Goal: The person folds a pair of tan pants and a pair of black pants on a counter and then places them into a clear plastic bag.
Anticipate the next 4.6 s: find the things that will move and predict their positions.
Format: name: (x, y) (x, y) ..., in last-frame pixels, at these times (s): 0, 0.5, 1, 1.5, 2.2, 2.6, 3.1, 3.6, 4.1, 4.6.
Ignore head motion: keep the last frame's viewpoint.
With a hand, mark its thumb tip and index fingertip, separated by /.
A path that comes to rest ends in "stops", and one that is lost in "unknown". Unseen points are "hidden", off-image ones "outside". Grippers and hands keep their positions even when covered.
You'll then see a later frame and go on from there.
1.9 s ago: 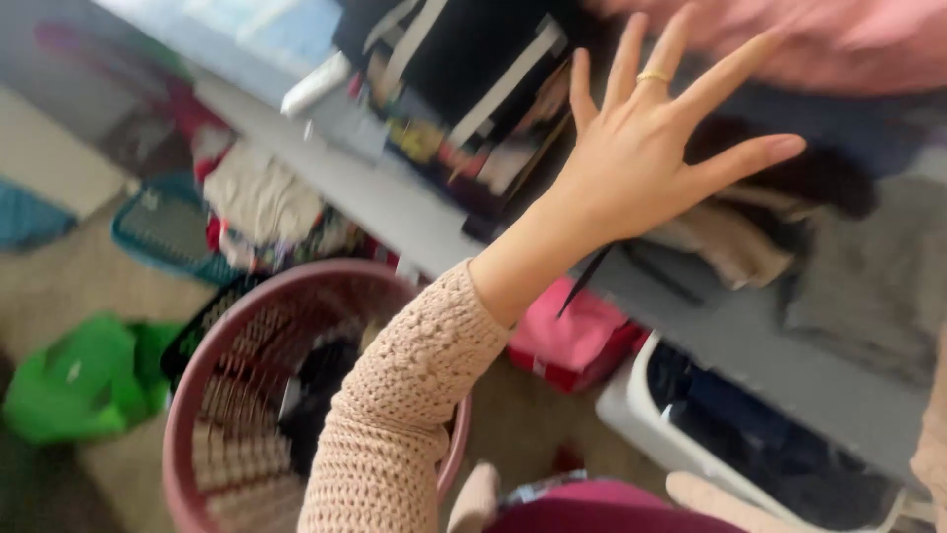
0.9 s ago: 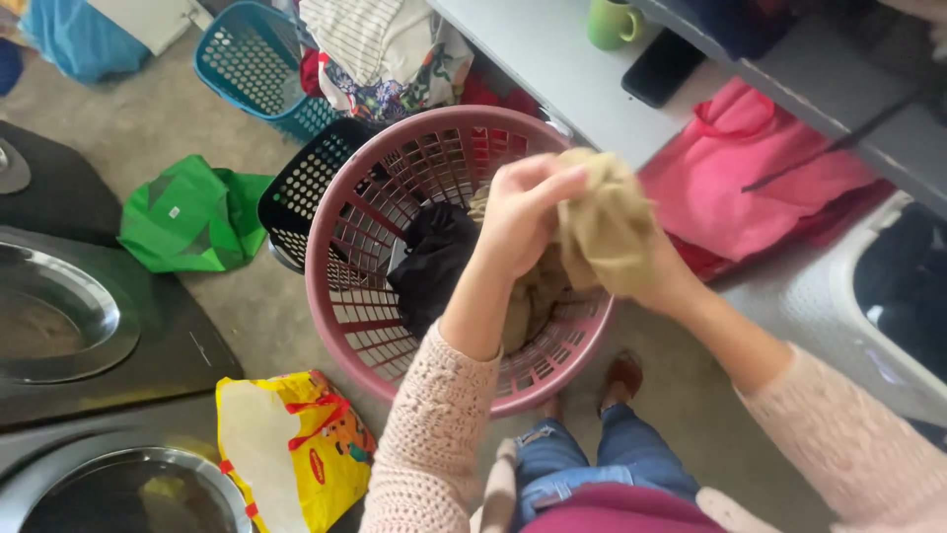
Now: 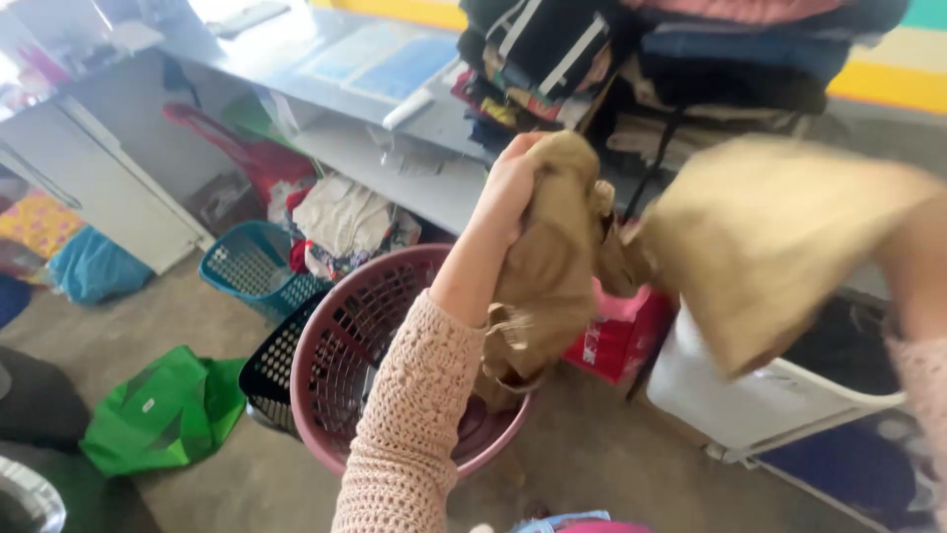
tan pants: (636, 244) outside outside outside outside outside outside outside (665, 532) outside
right hand: (765, 205)/(748, 176) outside outside unknown

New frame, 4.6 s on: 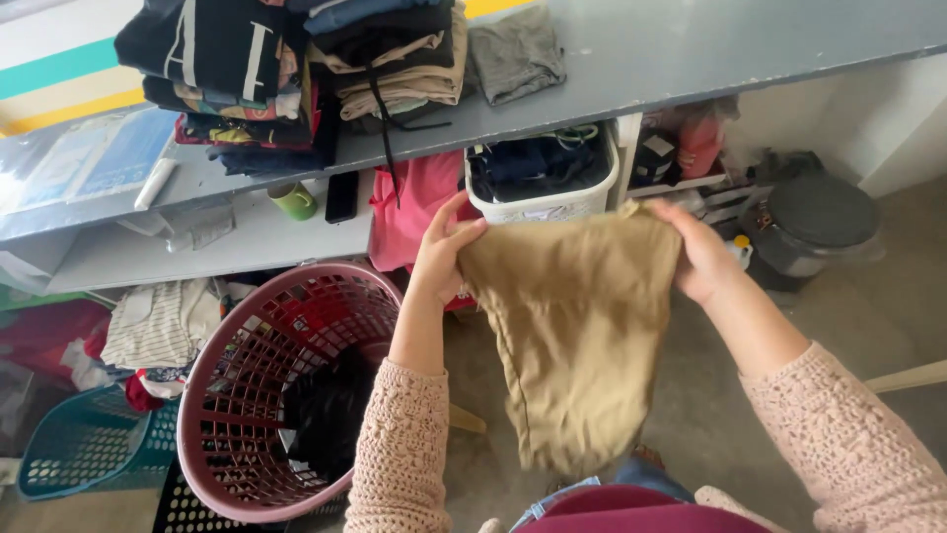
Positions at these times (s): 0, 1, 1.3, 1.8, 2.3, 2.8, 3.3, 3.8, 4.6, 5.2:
tan pants: (574, 326) (701, 6) outside (649, 31) outside outside outside outside (646, 42) (639, 57)
left hand: (476, 228)/(451, 203) outside outside (637, 88)/(636, 44) (562, 3)/outside (611, 71)/(602, 59) (699, 111)/(706, 42) (621, 3)/outside (566, 165)/(563, 157) (602, 124)/(561, 140)
right hand: (647, 218)/(623, 219) outside outside (718, 81)/(702, 29) outside (637, 123)/(622, 48) outside outside (622, 140)/(604, 115) (624, 72)/(613, 60)

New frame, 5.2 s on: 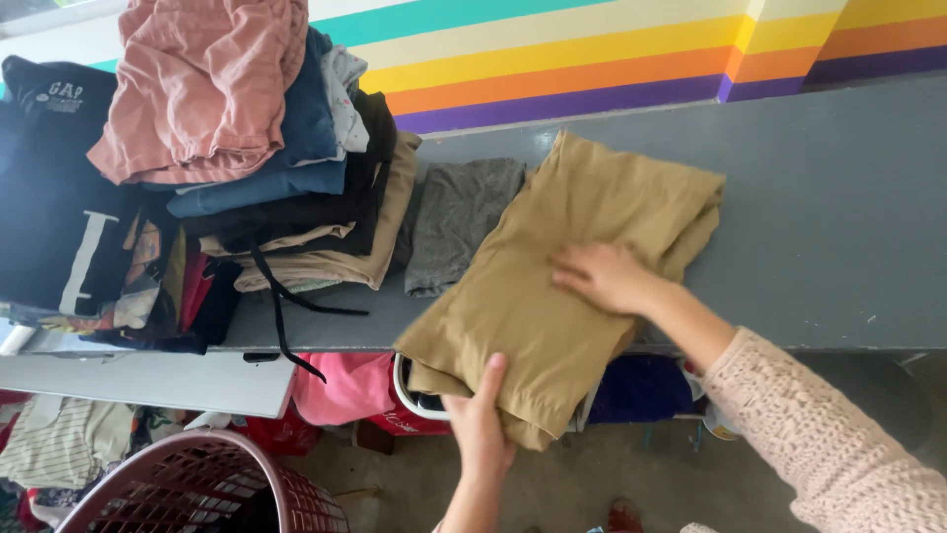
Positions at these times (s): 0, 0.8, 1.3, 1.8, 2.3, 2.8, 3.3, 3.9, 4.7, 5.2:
tan pants: (565, 274) (652, 237) (621, 179) (355, 103) (307, 39) (295, 51) (96, 82) stops
black pants: hidden hidden outside outside outside outside outside outside (182, 475) (223, 369)
left hand: (504, 356)/(466, 342) (634, 206)/(634, 195) (614, 188)/(595, 167) (244, 110)/(237, 56) (221, 50)/(204, 44) (157, 46)/(153, 40) (101, 306)/(58, 279) outside outside (40, 418)/(82, 400)
right hand: (554, 272)/(547, 246) (763, 264)/(752, 254) (662, 162)/(589, 180) (443, 13)/(416, 20) outside unknown

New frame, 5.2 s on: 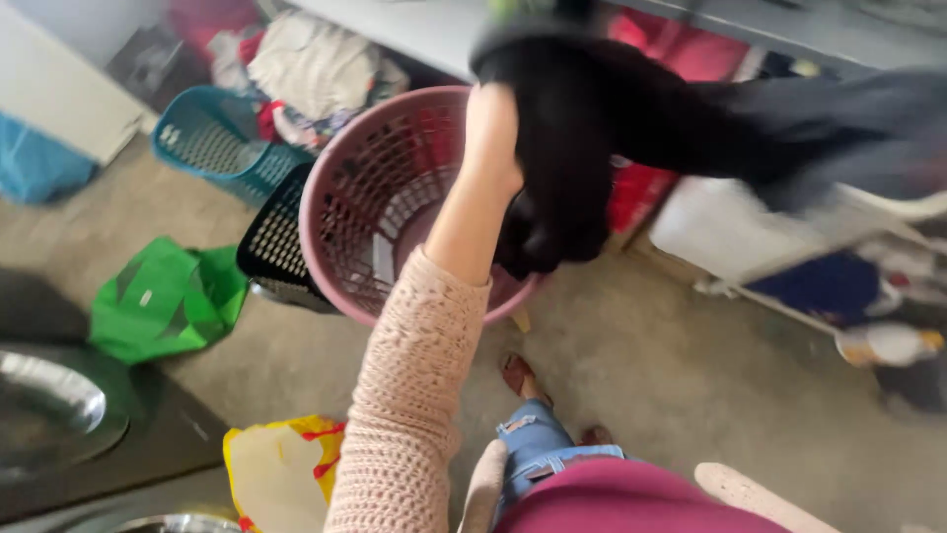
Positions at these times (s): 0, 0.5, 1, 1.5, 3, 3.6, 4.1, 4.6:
black pants: (621, 126) (927, 298) outside outside outside outside outside (903, 344)

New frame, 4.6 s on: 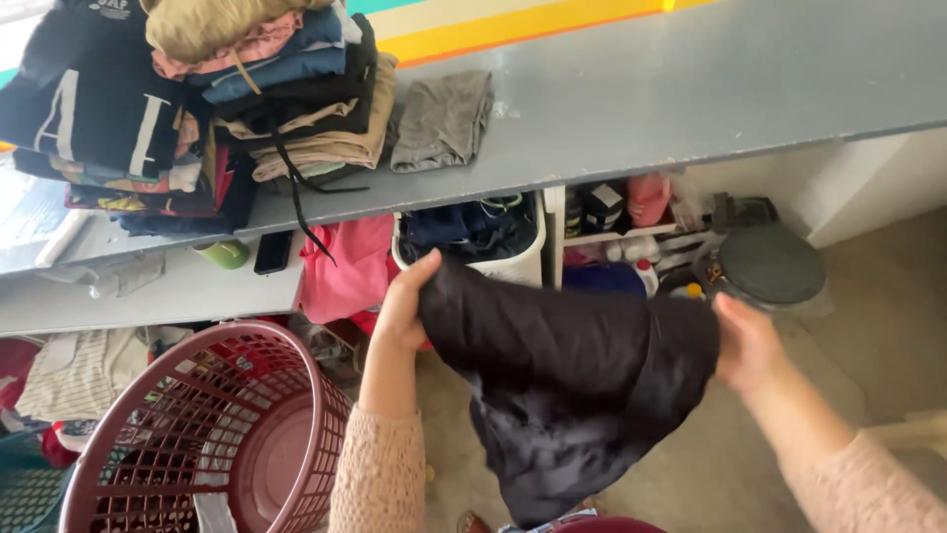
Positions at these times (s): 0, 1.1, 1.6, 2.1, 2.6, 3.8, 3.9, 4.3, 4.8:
black pants: (570, 378) (602, 159) (607, 74) (603, 166) (592, 122) (596, 126) (600, 131) (594, 130) (578, 160)
left hand: (440, 259)/(463, 264) (476, 32)/outside outside (560, 90)/(540, 41) (558, 129)/(565, 114) (567, 235)/(579, 217) (562, 249)/(597, 198) (570, 222)/(584, 162) (522, 266)/(504, 265)
right hand: (736, 287)/(669, 307) (730, 36)/(719, 7) outside (644, 82)/(659, 59) (679, 111)/(679, 96) (696, 240)/(666, 210) (684, 250)/(653, 213) (654, 185)/(634, 151) (607, 273)/(587, 229)

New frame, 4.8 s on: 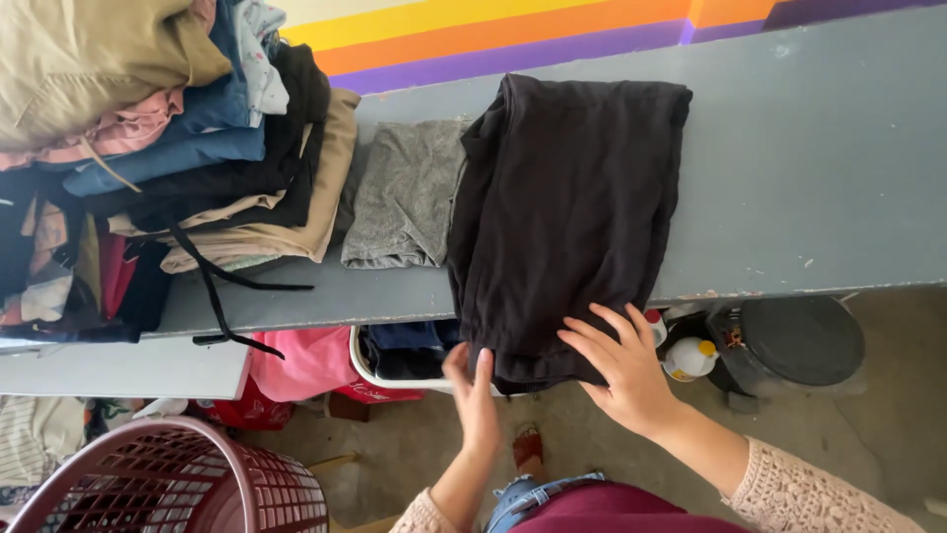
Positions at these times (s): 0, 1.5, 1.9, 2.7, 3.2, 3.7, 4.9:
black pants: (565, 230) (606, 198) (602, 204) (333, 71) outside hidden hidden
round pink laundry basket: (170, 481) (170, 481) (170, 481) (170, 481) (170, 481) (170, 481) (193, 519)
left hand: (485, 352)/(466, 340) (624, 232)/(604, 180) (583, 234)/(599, 209) outside (7, 39)/(51, 7) (2, 237)/(9, 192) outside
right hand: (584, 386)/(564, 336) (607, 148)/(617, 106) (635, 170)/(643, 156) unknown

